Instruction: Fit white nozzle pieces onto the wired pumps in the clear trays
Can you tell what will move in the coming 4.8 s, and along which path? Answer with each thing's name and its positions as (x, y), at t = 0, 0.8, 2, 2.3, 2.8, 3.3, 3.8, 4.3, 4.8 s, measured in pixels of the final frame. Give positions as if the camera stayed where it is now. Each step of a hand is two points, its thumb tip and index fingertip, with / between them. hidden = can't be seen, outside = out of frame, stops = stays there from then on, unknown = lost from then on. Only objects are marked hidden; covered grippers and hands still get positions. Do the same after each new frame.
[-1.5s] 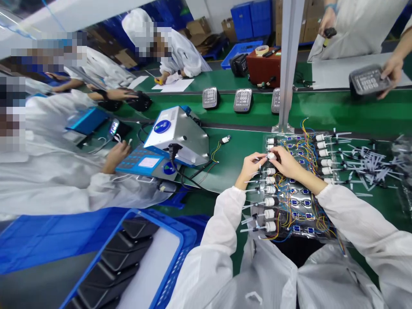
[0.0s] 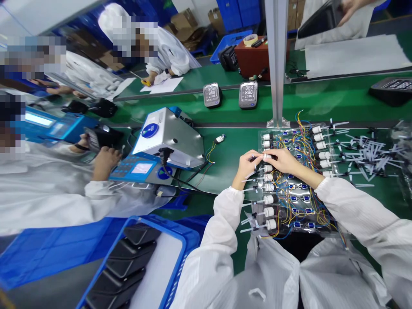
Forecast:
white nozzle piece with black joint: (257, 159) (258, 159) (253, 167) stops
white nozzle piece with black joint: hidden hidden hidden (376, 123) (258, 145) (255, 147) stops
white and black wired pump: (268, 157) (269, 156) (267, 167) stops
white and black wired pump: hidden hidden (265, 160) (265, 160) (265, 160) (265, 160) (265, 160) (267, 145) (266, 145)
left hand: (263, 157)/(264, 158) (264, 157)/(265, 157) (251, 153)/(257, 154) (242, 147)/(247, 147) (262, 154)/(261, 139) (258, 143)/(255, 143) (260, 148)/(259, 147) (258, 145)/(255, 144) (259, 146)/(256, 144)
right hand: (265, 159)/(261, 156) (266, 159)/(264, 156) (362, 141)/(360, 138) (374, 112)/(373, 109) (255, 140)/(258, 135) unknown

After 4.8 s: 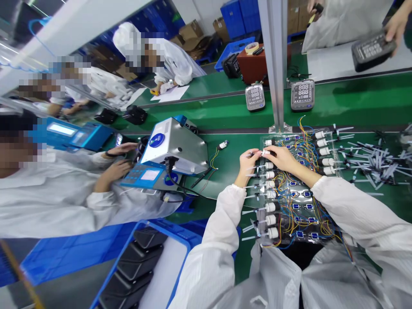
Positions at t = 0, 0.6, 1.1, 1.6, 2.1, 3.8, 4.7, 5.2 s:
white nozzle piece with black joint: hidden hidden hidden hidden hidden hidden (249, 139) (259, 145)
left hand: (261, 152)/(258, 150) (262, 154)/(260, 154) (261, 154)/(259, 154) (262, 156)/(260, 156) (261, 155)/(258, 152) (238, 148)/(242, 146) (252, 139)/(253, 136) (260, 142)/(260, 143)

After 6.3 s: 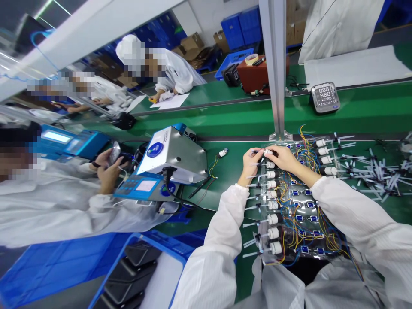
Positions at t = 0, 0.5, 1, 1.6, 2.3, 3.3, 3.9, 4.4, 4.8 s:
white nozzle piece with black joint: hidden hidden hidden hidden hidden hidden (379, 128) (257, 147) (257, 150)
left hand: (263, 150)/(260, 150) (265, 153)/(261, 154) (263, 152)/(262, 152) (264, 153)/(262, 154) (265, 156)/(263, 156) (260, 155)/(263, 154) (245, 146)/(251, 145) (258, 153)/(253, 138) (256, 146)/(255, 148)
right hand: (266, 154)/(263, 151) (266, 156)/(263, 153) (266, 155)/(264, 152) (266, 157)/(263, 153) (266, 158)/(263, 153) (347, 105)/(359, 118) (374, 116)/(379, 115) (256, 143)/(264, 142) (265, 146)/(265, 147)

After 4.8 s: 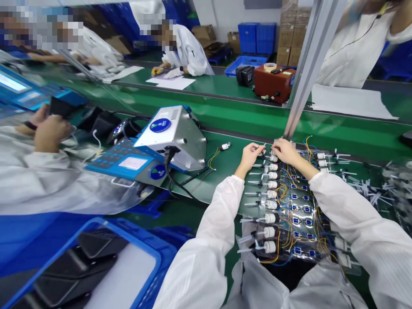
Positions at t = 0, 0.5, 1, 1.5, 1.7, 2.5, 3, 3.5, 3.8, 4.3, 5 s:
left hand: (264, 146)/(261, 148) (269, 148)/(269, 147) (269, 148)/(268, 148) (270, 150)/(269, 150) (270, 150)/(269, 150) (270, 150)/(269, 150) (269, 151)/(268, 153) (269, 150)/(268, 152) (269, 151)/(269, 152) (257, 142)/(259, 139) (253, 146)/(251, 151)
right hand: (272, 148)/(271, 149) (276, 151)/(274, 149) (273, 150)/(271, 143) (272, 151)/(269, 148) (272, 152)/(269, 148) (272, 152)/(269, 148) (271, 153)/(268, 149) (272, 153)/(269, 148) (272, 153)/(269, 149) (272, 153)/(270, 148) (301, 289)/outside

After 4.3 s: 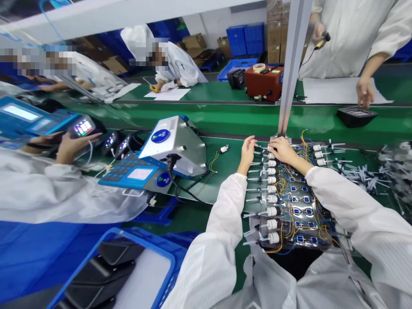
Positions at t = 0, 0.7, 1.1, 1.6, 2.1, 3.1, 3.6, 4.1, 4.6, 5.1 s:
wired pump with white nozzle: (274, 238) (274, 238) (274, 238) (274, 238) (274, 238) (268, 259) (269, 254) (265, 263) (261, 285) (264, 289)
left hand: (254, 142)/(255, 139) (250, 146)/(248, 151) (243, 148)/(242, 159) (230, 255)/(231, 269) (268, 245)/(263, 233) (252, 257)/(253, 252) (258, 251)/(260, 246) (245, 252)/(249, 250) (232, 270)/(236, 267) (235, 280)/(237, 276)
right hand: (269, 151)/(267, 146) (303, 273)/(321, 292) (284, 288)/(270, 276) (305, 282)/(298, 288) (328, 300)/outside (309, 266)/(307, 269) (299, 213)/(294, 207) (304, 203)/(302, 201) (295, 212)/(295, 215) (296, 223)/(293, 219)

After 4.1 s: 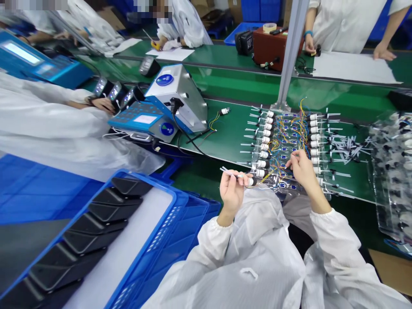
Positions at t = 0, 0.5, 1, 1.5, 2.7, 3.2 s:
wired pump with white nozzle: (249, 181) (243, 183) (244, 185) (260, 177) (255, 184) (249, 181)
left hand: (234, 175)/(238, 176) (222, 175)/(225, 178) (224, 179)/(226, 185) (272, 176)/(272, 169) (258, 170)/(258, 173) (242, 166)/(247, 168)
right hand: (291, 157)/(290, 156) (282, 165)/(282, 168) (281, 170)/(279, 169) (283, 169)/(280, 170) (296, 168)/(295, 159) (295, 160)/(291, 160)

